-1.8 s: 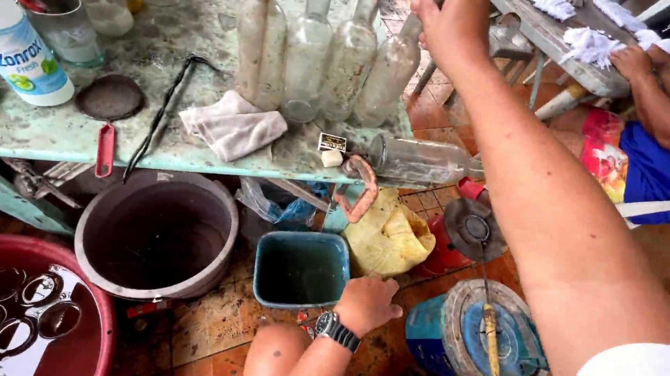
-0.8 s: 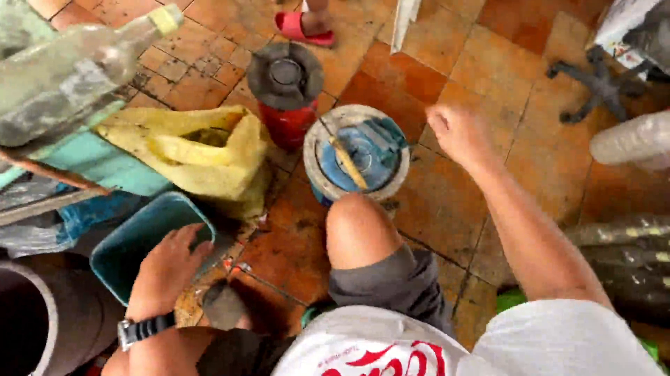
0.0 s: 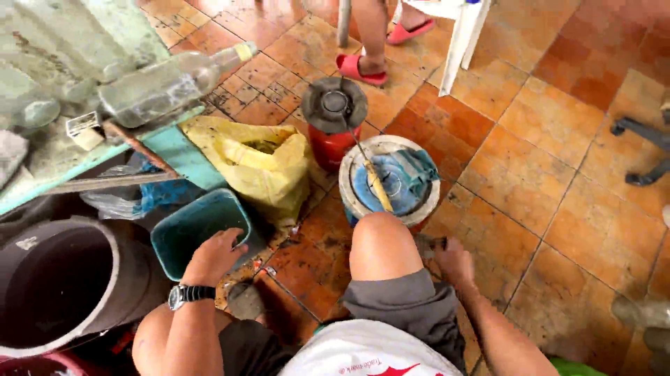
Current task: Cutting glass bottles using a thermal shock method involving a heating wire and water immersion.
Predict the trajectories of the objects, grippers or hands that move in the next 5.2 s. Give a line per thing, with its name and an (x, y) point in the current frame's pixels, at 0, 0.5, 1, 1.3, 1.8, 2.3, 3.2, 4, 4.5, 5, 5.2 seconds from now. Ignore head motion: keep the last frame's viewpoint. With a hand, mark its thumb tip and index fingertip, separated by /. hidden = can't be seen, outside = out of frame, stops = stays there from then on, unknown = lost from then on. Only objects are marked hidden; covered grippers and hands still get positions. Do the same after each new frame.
dusty clear glass bottle: hidden (538, 186) (318, 126) (10, 42) outside outside stops
white cloth rag: (8, 155) (8, 155) (8, 155) (8, 155) (8, 155) (8, 155) (8, 155) (8, 155) outside outside outside
left hand: (247, 245)/(241, 233) (252, 243)/(246, 232) (245, 232)/(237, 233) (244, 225)/(235, 226) (244, 219)/(236, 216) (234, 220)/(228, 217) (216, 228)/(210, 231) (31, 192)/(15, 185) outside outside (7, 199)/outside
right hand: (434, 244)/(444, 250) (560, 160)/(563, 167) unknown

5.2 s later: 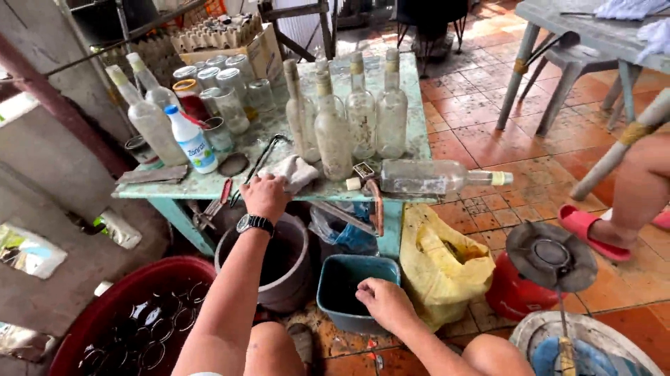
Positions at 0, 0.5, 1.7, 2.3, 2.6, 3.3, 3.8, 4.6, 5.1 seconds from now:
white cloth rag: (291, 172) (267, 168) (358, 295) (388, 284) (364, 282) (265, 135) (292, 173) stops
metal loop rod with wooden handle: (562, 319) (562, 319) (562, 319) (562, 319) (562, 319) (562, 319) (562, 319) (562, 319) (568, 336)
left hand: (293, 195)/(285, 181) (250, 168)/(252, 174) (347, 274)/(361, 289) (398, 314)/(398, 293) (375, 305)/(365, 287) (285, 160)/(264, 140) (315, 255)/(312, 247) (308, 283)/(307, 287) (314, 282)/(314, 285)
right hand: (357, 293)/(359, 292) (363, 281)/(364, 284) (368, 292)/(355, 305) (400, 271)/(392, 280) (391, 280)/(356, 282) (377, 285)/(366, 288) (370, 296)/(359, 299) (495, 286)/(486, 281) (564, 353)/(585, 357)

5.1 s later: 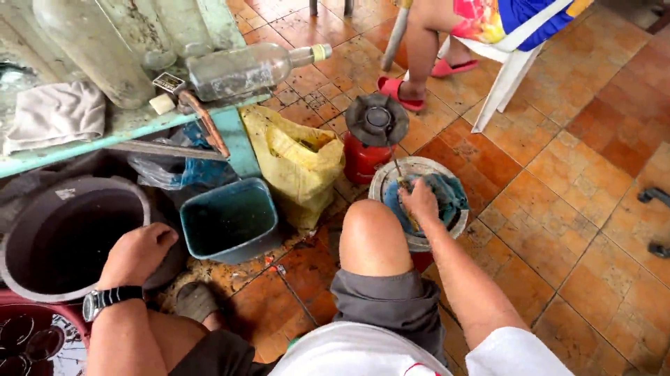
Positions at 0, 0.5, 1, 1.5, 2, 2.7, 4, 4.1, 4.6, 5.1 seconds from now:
metal loop rod with wooden handle: (400, 175) (397, 171) (394, 86) (333, 131) (304, 130) (292, 129) (292, 131) (292, 132) (291, 128) (291, 126)
left hand: (170, 236)/(173, 239) (173, 236)/(172, 235) (176, 230)/(176, 229) (204, 142)/(195, 137) (241, 83)/(222, 40) (237, 96)/(224, 50) (233, 100)/(220, 50) (235, 97)/(220, 54) (233, 89)/(223, 53) (234, 91)/(223, 51)
right hand: (400, 188)/(412, 184) (399, 186)/(411, 190) (398, 138)/(403, 140) (338, 167)/(327, 180) (319, 178)/(308, 199) (308, 184)/(303, 204) (309, 182)/(304, 203) stops

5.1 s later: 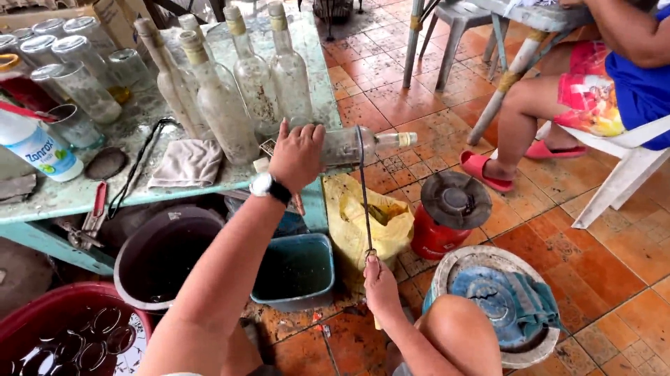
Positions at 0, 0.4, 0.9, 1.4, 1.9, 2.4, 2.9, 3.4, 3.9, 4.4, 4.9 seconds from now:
left hand: (322, 165)/(321, 132) (321, 162)/(322, 129) (316, 160)/(321, 126) (314, 153)/(321, 127) (313, 161)/(321, 128) stops

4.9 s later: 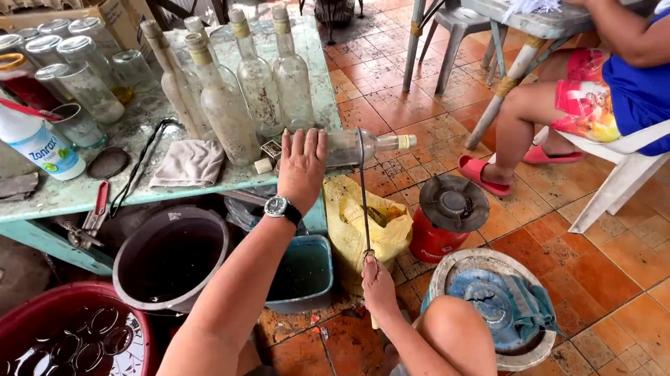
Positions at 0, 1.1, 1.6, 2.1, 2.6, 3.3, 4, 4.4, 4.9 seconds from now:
left hand: (313, 159)/(323, 128) (313, 153)/(324, 130) (311, 156)/(325, 128) (314, 156)/(325, 129) (315, 159)/(325, 129) (316, 144)/(323, 134) (318, 151)/(323, 133) (322, 149)/(325, 129) (324, 161)/(323, 129)

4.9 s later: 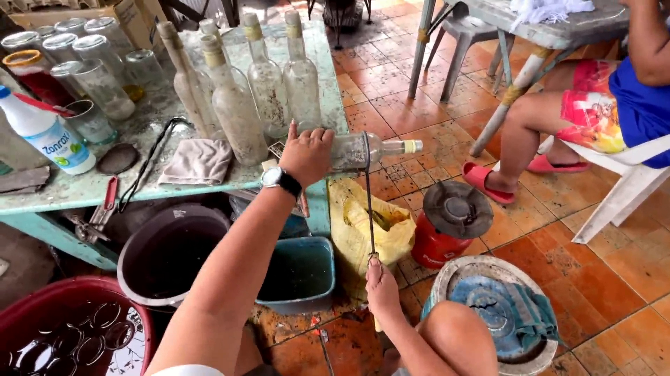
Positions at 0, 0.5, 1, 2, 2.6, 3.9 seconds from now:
left hand: (330, 165)/(331, 134) (325, 156)/(333, 134) (324, 151)/(331, 137) (321, 158)/(331, 134) (326, 156)/(333, 133) (329, 168)/(329, 135)

